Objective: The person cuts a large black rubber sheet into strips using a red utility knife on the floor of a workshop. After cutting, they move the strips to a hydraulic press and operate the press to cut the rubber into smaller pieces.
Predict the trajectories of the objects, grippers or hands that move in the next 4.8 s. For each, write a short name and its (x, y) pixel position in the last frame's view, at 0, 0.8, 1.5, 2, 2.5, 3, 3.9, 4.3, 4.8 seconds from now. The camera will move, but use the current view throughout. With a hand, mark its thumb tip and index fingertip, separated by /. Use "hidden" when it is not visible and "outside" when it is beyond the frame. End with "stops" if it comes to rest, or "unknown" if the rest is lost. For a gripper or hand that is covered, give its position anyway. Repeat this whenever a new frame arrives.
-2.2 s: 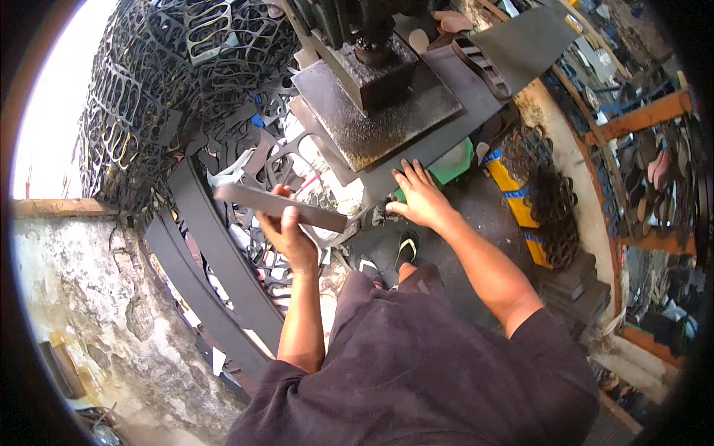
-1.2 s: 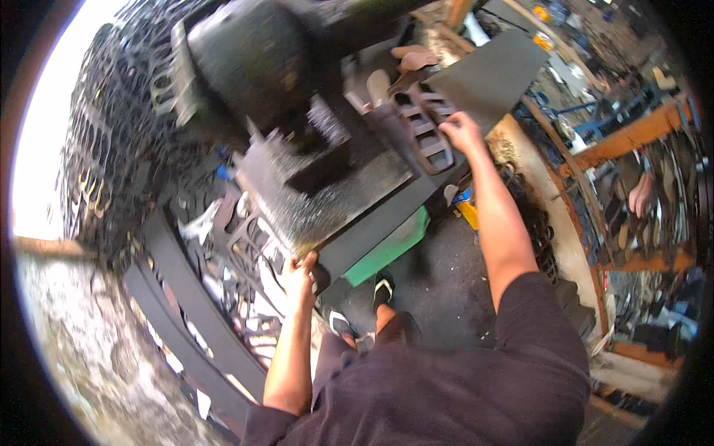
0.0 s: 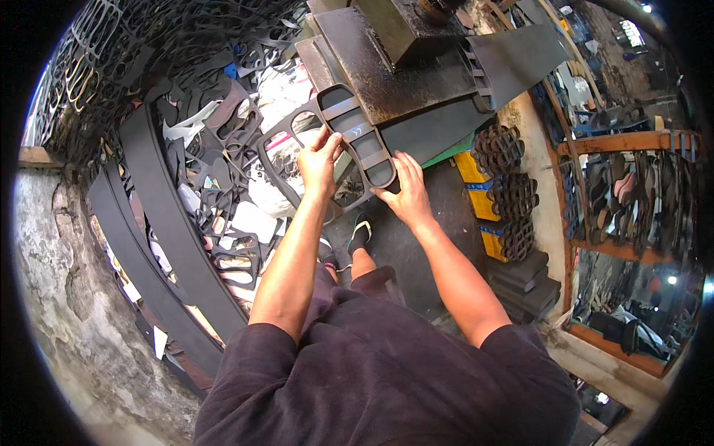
metal sole-shaped cutting die: (477, 76) (477, 76) (477, 76) (477, 76) (477, 76) (477, 76) (477, 76) (477, 76) (491, 66)
metal sole-shaped cutting die: (357, 136) (396, 127) hidden hidden hidden (335, 123) (436, 232) (394, 181) (492, 56)
long black rubber strip: (452, 120) (468, 96) (477, 53) (477, 53) (477, 53) (466, 101) (449, 109) (449, 109) (454, 102)
long metal press lever: hidden hidden outside (484, 92) hidden hidden hidden hidden outside
small cut rubber pieces: hidden hidden hidden hidden hidden hidden (391, 218) (437, 196) (435, 191)
left hand: (337, 135)/(329, 125) (346, 113)/(336, 104) unknown
right hand: (378, 190)/(395, 159) (415, 148)/(429, 119) (551, 25)/(562, 22) (496, 164)/(516, 165) unknown

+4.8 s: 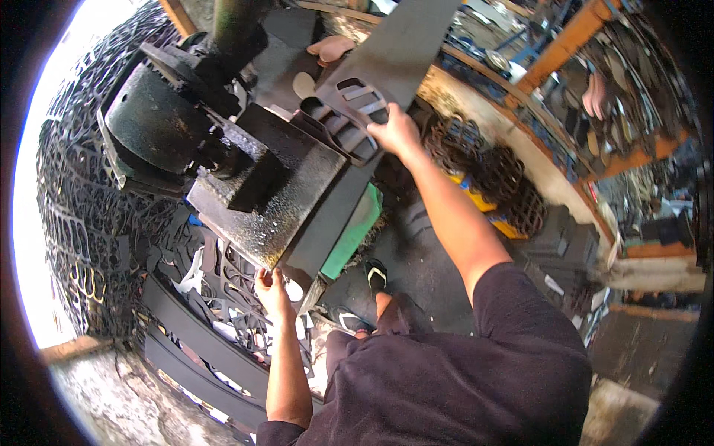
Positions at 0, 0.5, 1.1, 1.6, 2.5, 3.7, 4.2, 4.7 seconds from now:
metal sole-shaped cutting die: (364, 104) (342, 131) (277, 274) (288, 258) (313, 235) hidden hidden (251, 283)
long black rubber strip: (351, 173) (346, 189) (334, 212) (342, 194) (356, 142) (343, 98) (343, 98) (328, 178)
long metal press lever: (236, 28) (236, 28) (236, 28) hidden hidden (371, 155) hidden hidden
left hand: (277, 270)/(263, 265) (283, 278)/(280, 275) (285, 285)/(287, 278) (277, 261)/(277, 254) (254, 269)/(242, 267) (448, 207)/(439, 188) (289, 251)/(281, 246) (278, 256)/(255, 263)
right hand: (368, 131)/(388, 110) (349, 165)/(355, 150) (300, 302)/(298, 279) (318, 286)/(317, 241) (335, 244)/(333, 210) (429, 217)/(453, 203) unknown

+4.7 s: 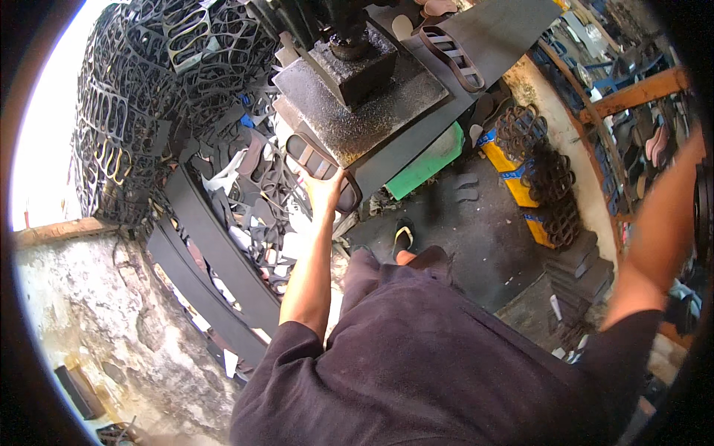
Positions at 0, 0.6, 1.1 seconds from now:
metal sole-shaped cutting die: (321, 172) (339, 162) (398, 156)
long black rubber strip: (446, 106) (476, 107) (485, 85)
left hand: (363, 156)/(334, 154) (348, 154)/(328, 159) (345, 145)/(347, 144)
right hand: (499, 72)/(509, 7) (416, 182)/(422, 147) (428, 168)/(441, 134)

